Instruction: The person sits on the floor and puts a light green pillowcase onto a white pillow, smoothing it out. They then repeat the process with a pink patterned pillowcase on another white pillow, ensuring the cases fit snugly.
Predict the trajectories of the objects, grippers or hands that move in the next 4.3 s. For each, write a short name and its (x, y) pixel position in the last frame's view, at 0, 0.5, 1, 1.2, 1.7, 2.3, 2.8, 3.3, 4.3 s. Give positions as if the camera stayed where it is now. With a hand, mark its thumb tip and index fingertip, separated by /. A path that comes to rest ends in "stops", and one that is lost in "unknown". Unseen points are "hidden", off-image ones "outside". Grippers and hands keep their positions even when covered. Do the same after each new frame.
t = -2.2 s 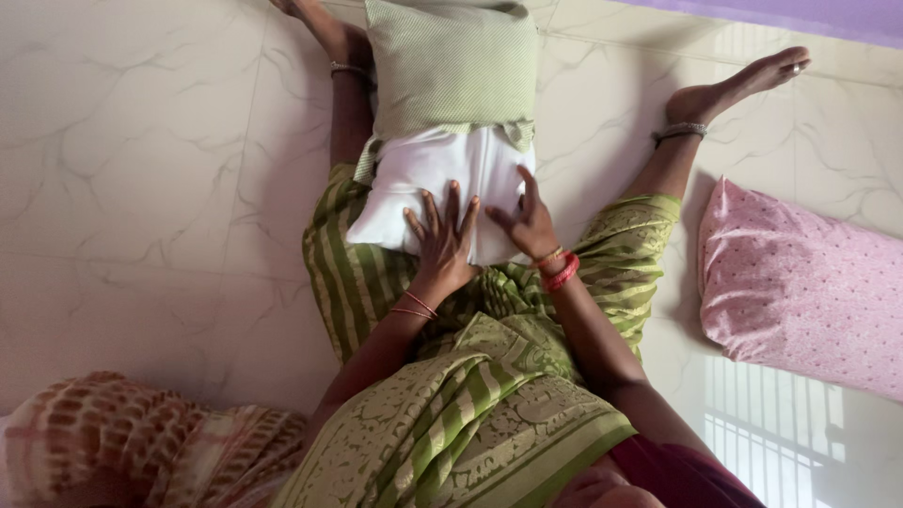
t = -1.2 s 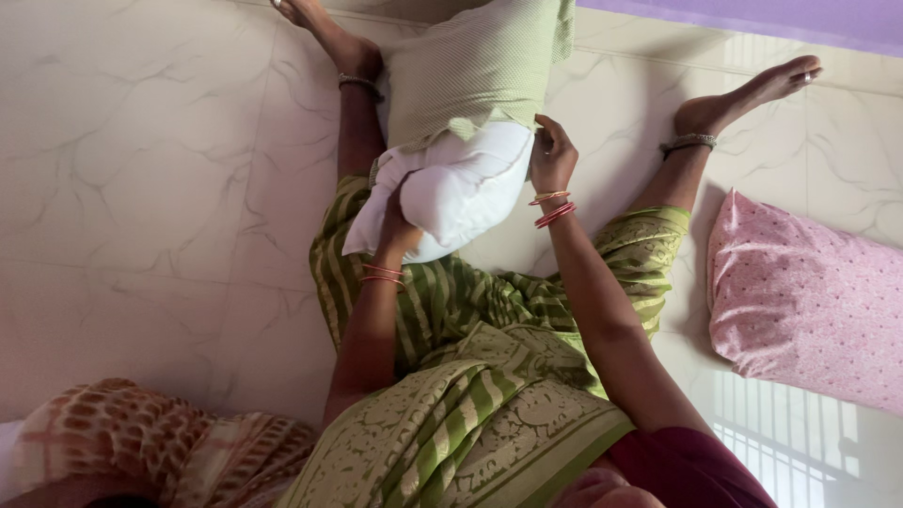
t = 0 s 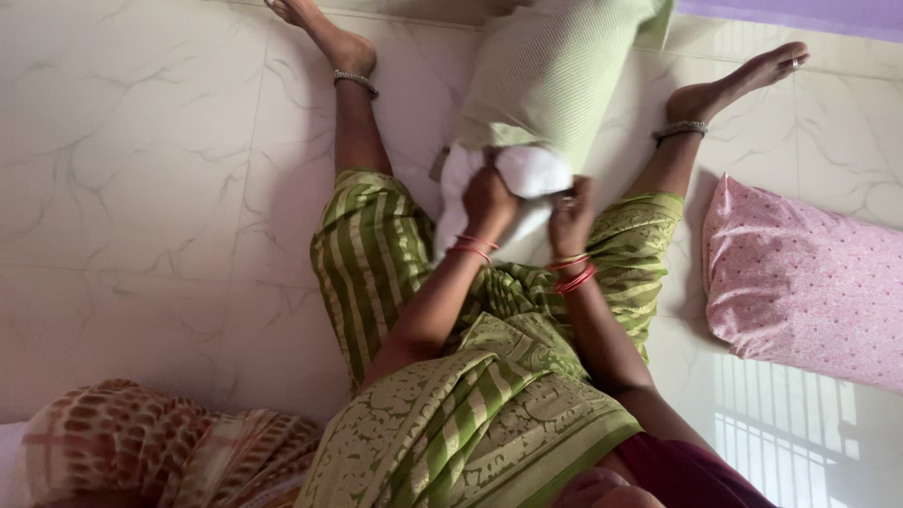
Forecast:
light green pillowcase: (550, 73) (509, 79) (513, 83) (516, 87) (485, 131) (451, 129) (437, 126) (434, 118) (469, 128)
white pillow: (508, 181) (552, 198) (563, 195) (570, 193) (577, 208) (490, 243) (476, 226) (472, 218) (411, 212)
left hand: (530, 183)/(523, 163) (453, 204)/(419, 183) (461, 211)/(462, 201) (471, 234)/(472, 228) (517, 299)/(514, 301) (382, 242)/(366, 215) (499, 248)/(529, 223) (474, 242)/(469, 215) (472, 215)/(464, 212)
right hand: (553, 191)/(564, 178) (560, 226)/(589, 200) (510, 239)/(493, 198) (506, 224)/(500, 181) (468, 186)/(473, 154) (573, 202)/(569, 188) (531, 167)/(530, 149) (530, 182)/(532, 162) (500, 234)/(508, 241)

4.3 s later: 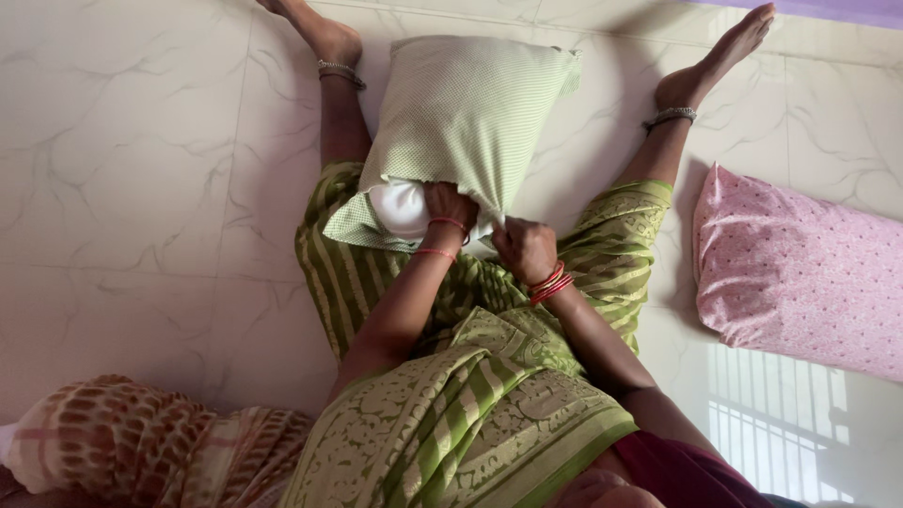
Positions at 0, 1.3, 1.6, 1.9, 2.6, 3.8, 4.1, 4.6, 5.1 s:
light green pillowcase: (463, 120) (494, 126) (486, 136) (463, 135) (443, 113) (454, 137) (457, 133) (449, 128) (481, 110)
white pillow: (406, 206) (495, 239) (527, 235) (551, 206) (558, 167) (511, 217) (509, 229) hidden hidden
left hand: (468, 208)/(460, 205) (449, 226)/(416, 197) (458, 238)/(425, 229) (475, 271)/(450, 258) (460, 235)/(456, 222) (433, 226)/(426, 188) (502, 256)/(479, 225) (466, 219)/(460, 208) (456, 220)/(456, 214)
right hand: (495, 227)/(503, 234) (502, 267)/(500, 253) (473, 263)/(473, 231) (472, 208)/(462, 208) (457, 207)/(454, 181) (593, 224)/(594, 215) (588, 210)/(590, 194) (540, 197)/(540, 191) (539, 213)/(529, 208)

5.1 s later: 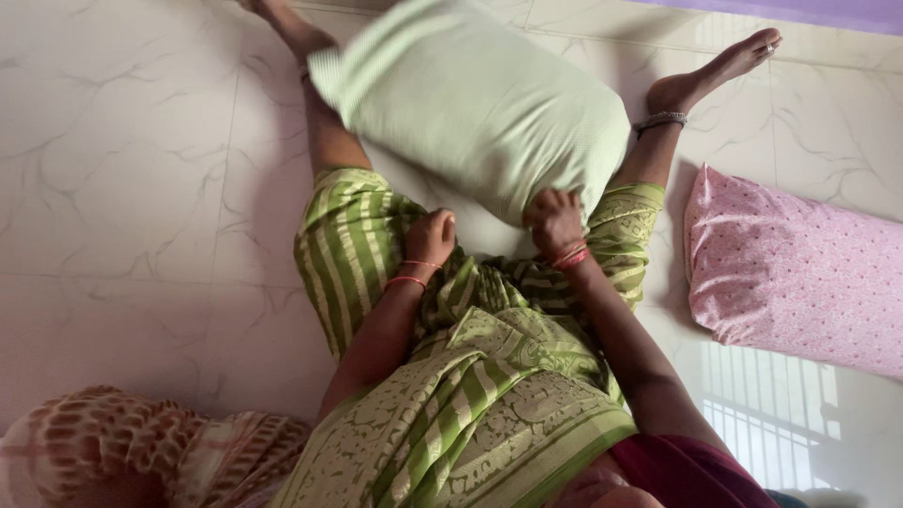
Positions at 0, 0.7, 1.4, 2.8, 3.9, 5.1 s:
light green pillowcase: (477, 110) (492, 121) (489, 139) (497, 147) stops
left hand: (452, 220)/(452, 214) (482, 79)/(484, 73) (481, 124)/(435, 75) (472, 130)/(431, 95) (445, 132)/(396, 109) (429, 192)/(395, 157)
right hand: (535, 213)/(525, 208) (520, 152)/(557, 111) (538, 192)/(577, 161) (559, 150)/(592, 127) (563, 148)/(592, 126) (418, 175)/(435, 128)

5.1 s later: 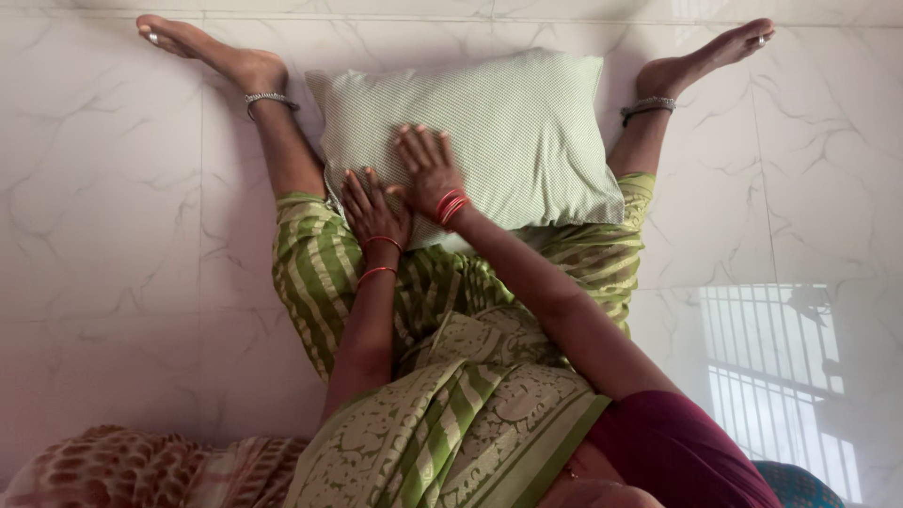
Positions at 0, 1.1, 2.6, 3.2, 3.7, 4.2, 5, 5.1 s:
left hand: (404, 198)/(364, 167) (467, 154)/(424, 106) (460, 158)/(422, 117) (456, 156)/(416, 117) unknown
right hand: (388, 184)/(400, 133) (507, 178)/(530, 146) (551, 115)/(583, 96) (557, 160)/(589, 138) (556, 159)/(588, 139) (556, 159)/(587, 139) (554, 159)/(596, 145) (554, 158)/(601, 145)

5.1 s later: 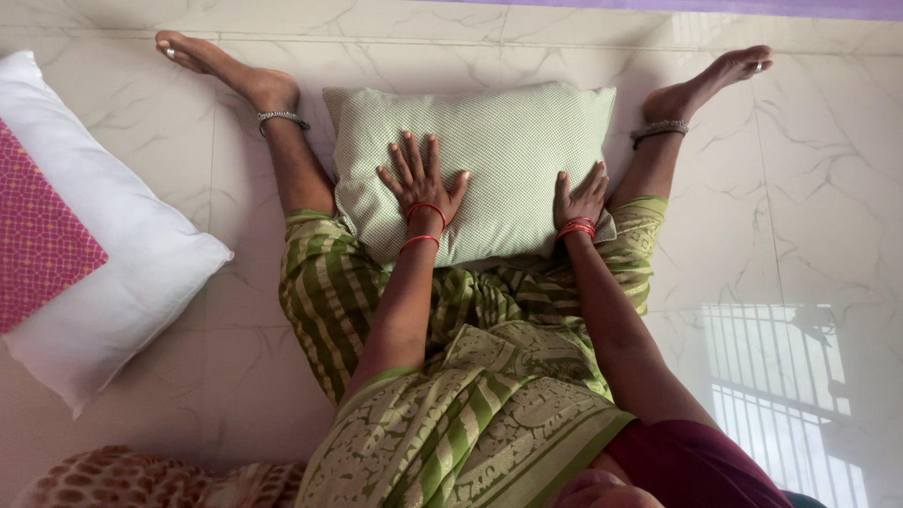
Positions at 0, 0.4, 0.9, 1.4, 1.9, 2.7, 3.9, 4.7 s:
light green pillowcase: (471, 175) (464, 168) (517, 139) (829, 196) (775, 240) stops
white pillow: (79, 236) (79, 236) (79, 236) (79, 236) (79, 236) (79, 236) (91, 236) (121, 237)
pink patterned pillowcase: (37, 234) (37, 234) (37, 234) (37, 234) (37, 234) (37, 234) (61, 242) (77, 236)
left hand: (465, 174)/(430, 135) (447, 197)/(420, 157) (423, 215)/(390, 185) (408, 216)/(386, 192) (341, 212)/(323, 196) (349, 223)/(330, 210) (249, 224)/(237, 227) (167, 267)/(174, 277)
right hand: (561, 174)/(605, 163) (558, 175)/(582, 189) (606, 174)/(623, 163) (789, 270)/(770, 255) (590, 208)/(628, 182) (594, 172)/(642, 154) (603, 180)/(643, 164) (606, 192)/(639, 179)

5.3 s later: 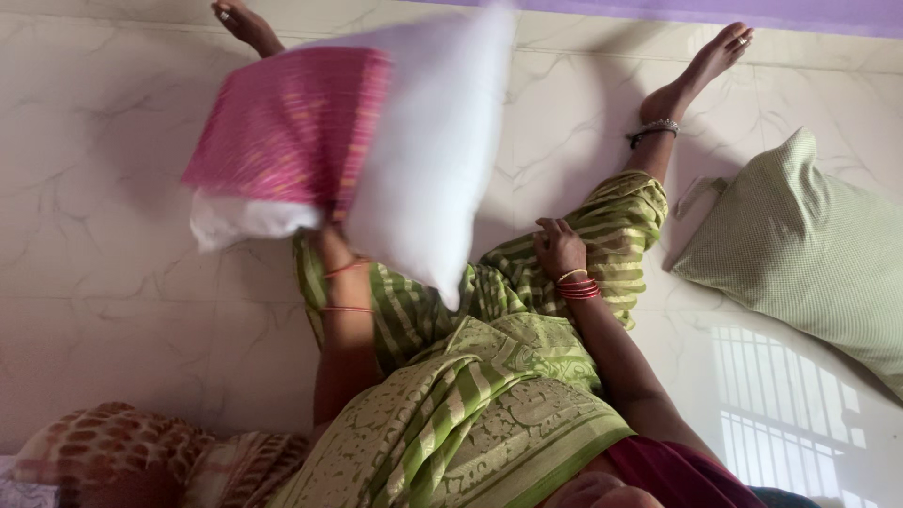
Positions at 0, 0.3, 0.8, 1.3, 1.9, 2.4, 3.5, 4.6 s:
white pillow: (370, 148) (443, 156) (467, 119) (464, 123) (476, 132) stops
pink patterned pillowcase: (289, 130) (449, 141) (467, 118) (467, 118) (467, 118) (489, 134) (476, 200) (298, 146)
left hand: (317, 199)/(326, 188) (443, 202)/(435, 196) (489, 259)/(486, 243) (479, 246)/(475, 237) (459, 232)/(459, 227) (459, 233)/(461, 228) (349, 198)/(353, 191) (140, 190)/(138, 161)
right hand: (536, 238)/(539, 225) (514, 261)/(527, 253) (590, 208)/(606, 193) (546, 224)/(535, 196) (554, 203)/(548, 189) (477, 167)/(480, 161) (624, 194)/(619, 195) (509, 231)/(509, 218)

